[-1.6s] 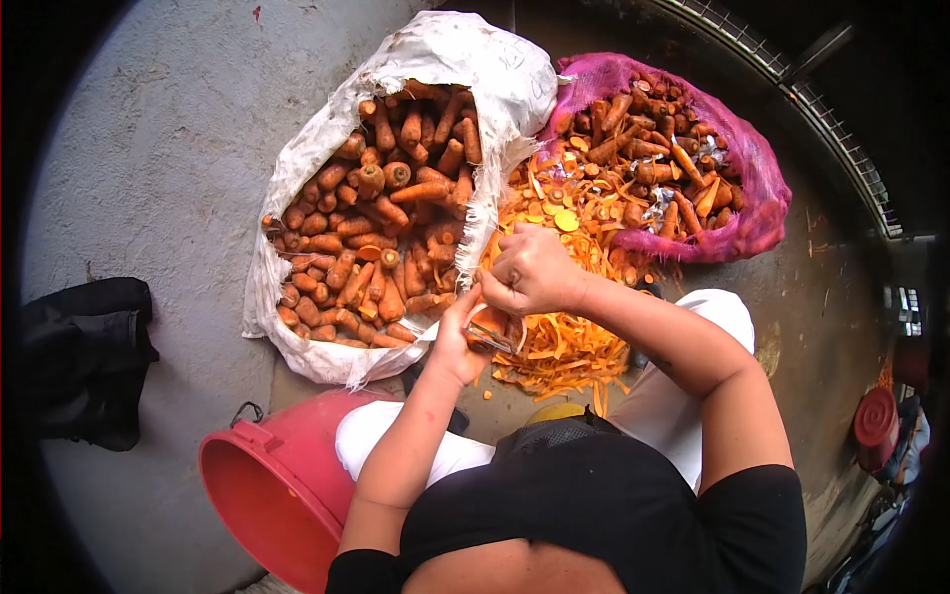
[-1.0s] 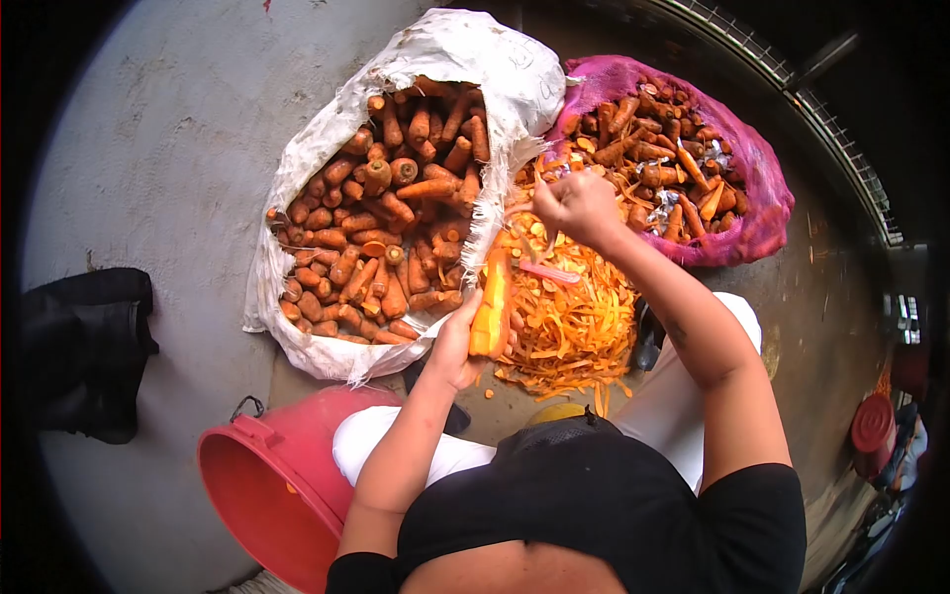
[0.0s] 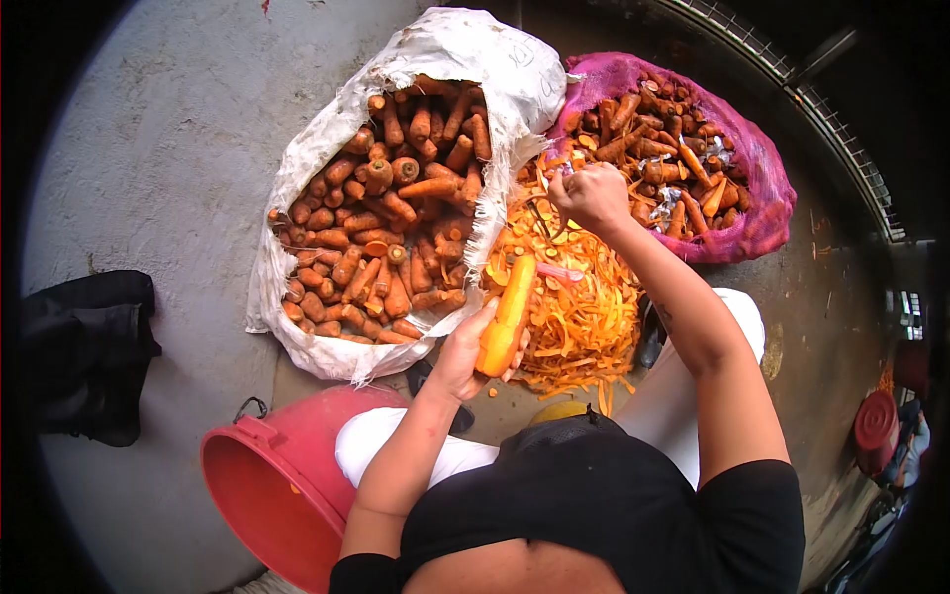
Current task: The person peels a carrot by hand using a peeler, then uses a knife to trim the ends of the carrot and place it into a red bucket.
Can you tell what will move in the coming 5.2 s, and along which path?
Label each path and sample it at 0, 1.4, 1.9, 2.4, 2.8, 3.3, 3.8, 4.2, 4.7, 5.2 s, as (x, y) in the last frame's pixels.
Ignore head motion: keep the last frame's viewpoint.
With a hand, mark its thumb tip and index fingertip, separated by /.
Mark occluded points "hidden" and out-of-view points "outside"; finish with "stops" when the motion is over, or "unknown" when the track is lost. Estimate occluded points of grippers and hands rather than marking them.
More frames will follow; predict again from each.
large carrot: (508, 315) (487, 298) (503, 309) (484, 295) (493, 313) (491, 301) (490, 312) (491, 305) (487, 313) (482, 301)
metal Y-shaped peeler: (549, 212) (497, 317) (532, 244) (497, 311) (501, 322) (522, 220) (497, 320) (534, 209) (492, 322) (508, 256)
left hand: (489, 297)/(529, 303) (468, 280)/(498, 280) (484, 292)/(520, 296) (463, 280)/(494, 278) (475, 285)/(505, 287) (465, 284)/(502, 289) (472, 281)/(499, 284) (466, 290)/(505, 297) (468, 282)/(499, 283) (460, 291)/(494, 289)
right hand: (552, 177)/(567, 200) (487, 272)/(518, 289) (526, 198)/(546, 222) (493, 262)/(520, 281) (492, 272)/(522, 286) (524, 188)/(533, 219) (490, 268)/(520, 284) (543, 175)/(551, 201) (486, 275)/(514, 289) (504, 212)/(518, 238)

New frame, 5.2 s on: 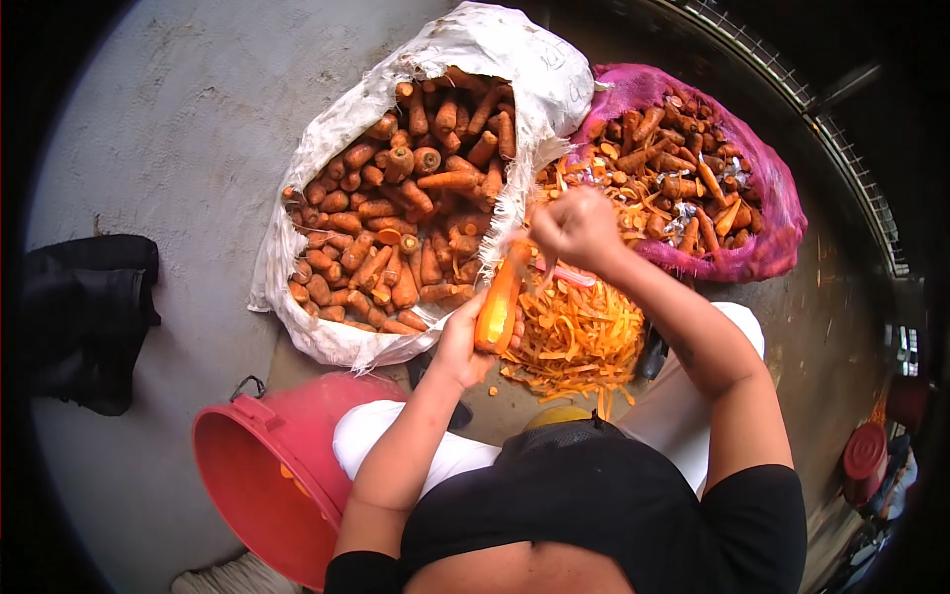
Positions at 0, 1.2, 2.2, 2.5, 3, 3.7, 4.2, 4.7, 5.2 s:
large carrot: (502, 297) (503, 304) (507, 315) (519, 310) (509, 309) (511, 299) (508, 312) (504, 298) (516, 320)
metal Y-shaped peeler: (534, 254) (512, 320) (520, 318) (585, 197) (518, 327) (563, 207) (517, 314) (518, 292) (531, 285)
left hand: (482, 285)/(514, 286) (485, 277)/(516, 281) (494, 281)/(522, 288) (497, 293)/(530, 302) (492, 285)/(521, 290) (492, 283)/(531, 290) (495, 290)/(527, 299) (483, 283)/(520, 287) (499, 301)/(532, 308)
right hand: (536, 210)/(546, 237) (510, 272)/(540, 289) (518, 268)/(546, 288) (599, 166)/(610, 194) (518, 279)/(551, 298) (579, 174)/(581, 205) (520, 263)/(544, 281) (524, 243)/(544, 264) (536, 236)/(562, 260)

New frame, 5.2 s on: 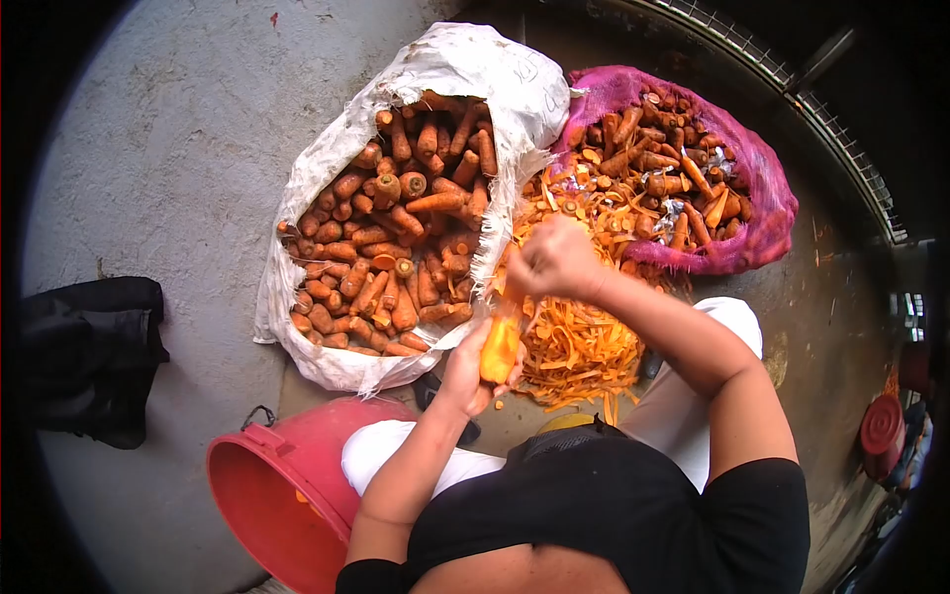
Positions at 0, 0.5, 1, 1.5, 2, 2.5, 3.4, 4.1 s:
large carrot: (503, 336) (488, 322) (507, 333) (491, 319) (492, 322) (492, 321) (487, 327) (482, 327)
metal Y-shaped peeler: (514, 300) (504, 323) (530, 255) (507, 313) (505, 326) (524, 238) (551, 255) (529, 257)
left hand: (485, 319)/(518, 322) (465, 311)/(500, 314) (489, 324)/(526, 324) (470, 307)/(497, 311) (475, 305)/(501, 306) (476, 308)/(518, 306) (470, 312)/(524, 316) (463, 308)/(503, 324)
right hand: (514, 252)/(542, 273) (502, 275)/(527, 293) (532, 214)/(561, 239) (502, 268)/(524, 283) (499, 281)/(526, 293) (533, 204)/(542, 234) (553, 227)/(576, 239) (530, 221)/(547, 247)

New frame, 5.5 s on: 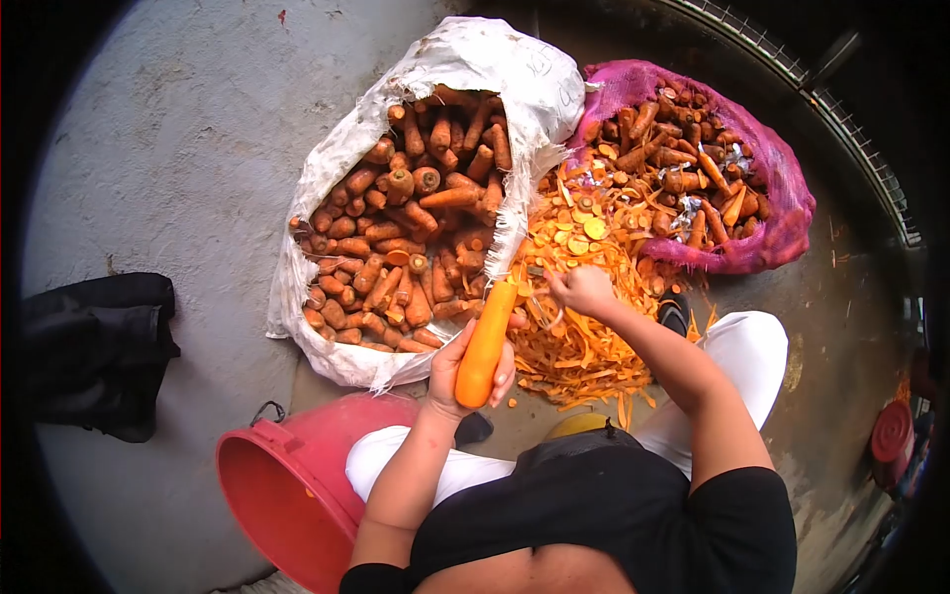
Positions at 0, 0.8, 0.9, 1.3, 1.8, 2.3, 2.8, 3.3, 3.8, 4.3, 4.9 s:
large carrot: (485, 343) (498, 338) (500, 340) (498, 342) (490, 336) (480, 332) (495, 342) (478, 322) (467, 304) (533, 349) (575, 385)
metal Y-shaped peeler: (545, 301) (510, 348) (520, 324) (580, 279) (534, 261) (491, 353) (583, 279) (570, 314) (570, 314) (570, 314) hidden
pink-handled knife: (539, 273) (539, 273) (539, 273) (539, 273) (539, 273) (539, 273) (539, 273) (543, 260) (559, 272) (754, 565) (741, 557)
left hand: (468, 322)/(523, 315) (481, 311)/(508, 315) (483, 313)/(512, 324) (479, 312)/(529, 316) (467, 306)/(514, 312) (466, 310)/(492, 310) (478, 309)/(521, 314) (458, 302)/(477, 304) (452, 292)/(464, 285) (521, 356)/(518, 336) (594, 410)/(581, 373)
right hand: (550, 278)/(569, 298) (509, 305)/(534, 320) (521, 284)/(542, 303) (588, 253)/(603, 269) (541, 233)/(552, 255) (484, 313)/(518, 325) (586, 250)/(602, 264) (564, 284)/(567, 267) (575, 269)/(586, 257) (591, 304)/(569, 300) (591, 401)/(573, 364)

